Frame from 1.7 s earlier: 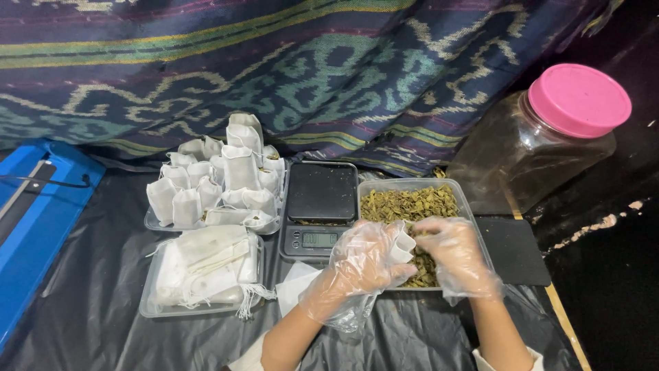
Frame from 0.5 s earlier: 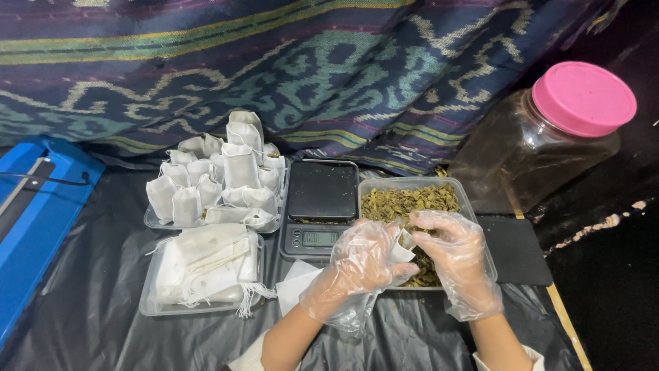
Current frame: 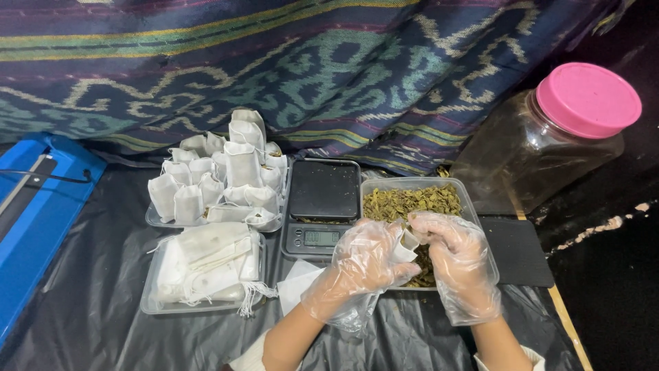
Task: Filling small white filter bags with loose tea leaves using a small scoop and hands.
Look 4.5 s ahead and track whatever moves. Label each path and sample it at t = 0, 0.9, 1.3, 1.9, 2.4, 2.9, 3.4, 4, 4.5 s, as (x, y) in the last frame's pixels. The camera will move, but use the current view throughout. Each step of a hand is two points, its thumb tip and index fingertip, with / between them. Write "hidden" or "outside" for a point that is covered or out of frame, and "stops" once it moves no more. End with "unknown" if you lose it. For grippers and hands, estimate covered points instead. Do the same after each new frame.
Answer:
left hand: (422, 267)/(407, 234) (424, 270)/(409, 244) (416, 269)/(404, 247) (418, 266)/(404, 243) (419, 266)/(400, 242) (420, 270)/(399, 228) (417, 268)/(398, 231) (417, 267)/(399, 236) (416, 262)/(395, 243)
right hand: (438, 244)/(412, 224) (409, 246)/(415, 239) (423, 249)/(420, 245) (420, 220)/(430, 208) (404, 231)/(415, 214) (424, 233)/(411, 217) (425, 229)/(414, 228) (417, 230)/(412, 232) (430, 249)/(406, 248)

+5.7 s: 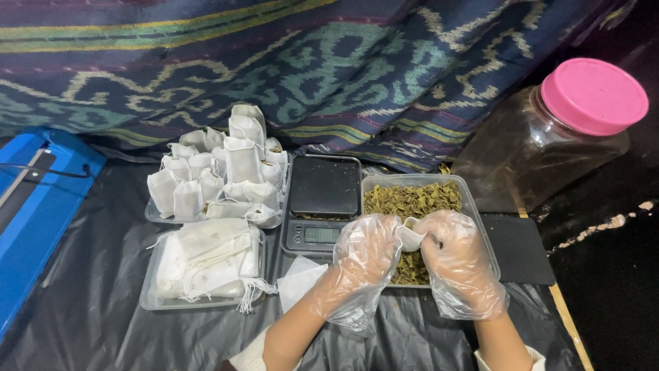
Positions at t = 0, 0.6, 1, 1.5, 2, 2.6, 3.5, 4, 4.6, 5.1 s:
small white filter bag: (409, 236) (404, 224) (402, 220) (404, 220) (406, 221) (408, 223) (409, 222) (410, 223) stops
left hand: (394, 235)/(390, 219) (388, 232)/(389, 216) (388, 232)/(387, 210) (386, 229)/(387, 212) (387, 229)/(387, 213) (389, 231)/(389, 215) (387, 230)/(389, 214) (406, 233)/(393, 229) (399, 230)/(390, 237) (401, 229)/(392, 234)
right hand: (429, 231)/(413, 230) (440, 227)/(432, 221) (396, 271)/(394, 277) (427, 242)/(412, 237) (419, 252)/(407, 251) (421, 265)/(403, 268) (409, 276)/(405, 278) (411, 278)/(410, 274) (425, 225)/(424, 217) (436, 212)/(415, 205)

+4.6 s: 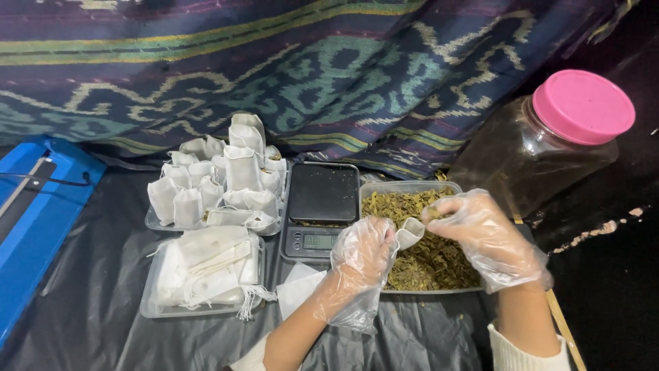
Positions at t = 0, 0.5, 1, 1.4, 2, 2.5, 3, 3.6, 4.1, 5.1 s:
right hand: (422, 231)/(421, 223) (432, 219)/(412, 211) (424, 239)/(421, 247) (410, 269)/(419, 276) (393, 283)/(400, 285) (406, 277)/(412, 283) (423, 227)/(425, 224) (427, 220)/(414, 217) (430, 224)/(427, 230) (383, 283)/(394, 284)

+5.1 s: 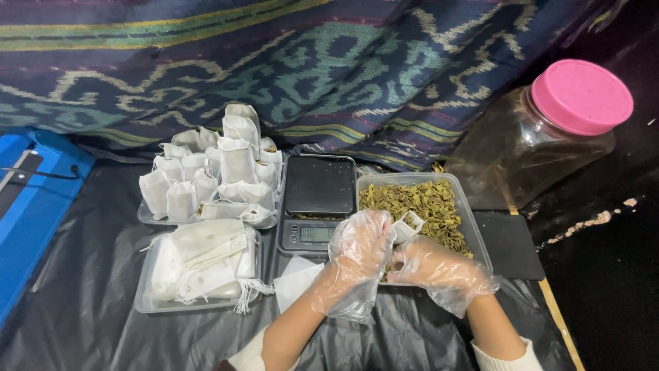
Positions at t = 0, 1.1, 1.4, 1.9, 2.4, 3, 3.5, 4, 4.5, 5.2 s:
right hand: (381, 277)/(392, 277) (431, 232)/(429, 224) (413, 222)/(416, 210) (430, 219)/(411, 207) (432, 223)/(418, 212) (423, 233)/(408, 225) (421, 232)/(406, 226) (419, 233)/(407, 233) (424, 229)/(408, 226) (411, 257)/(409, 266)

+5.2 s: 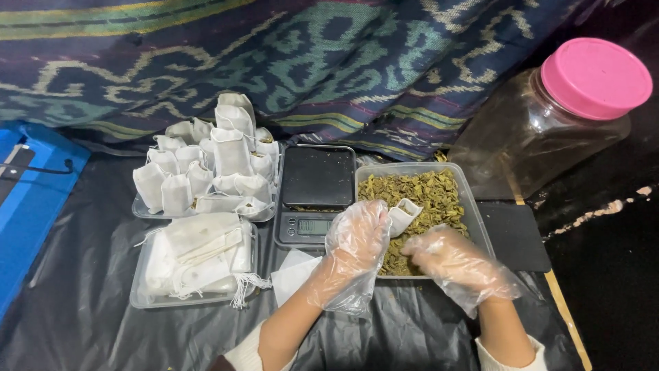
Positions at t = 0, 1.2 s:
right hand: (412, 251)/(410, 259) (411, 245)/(410, 240)

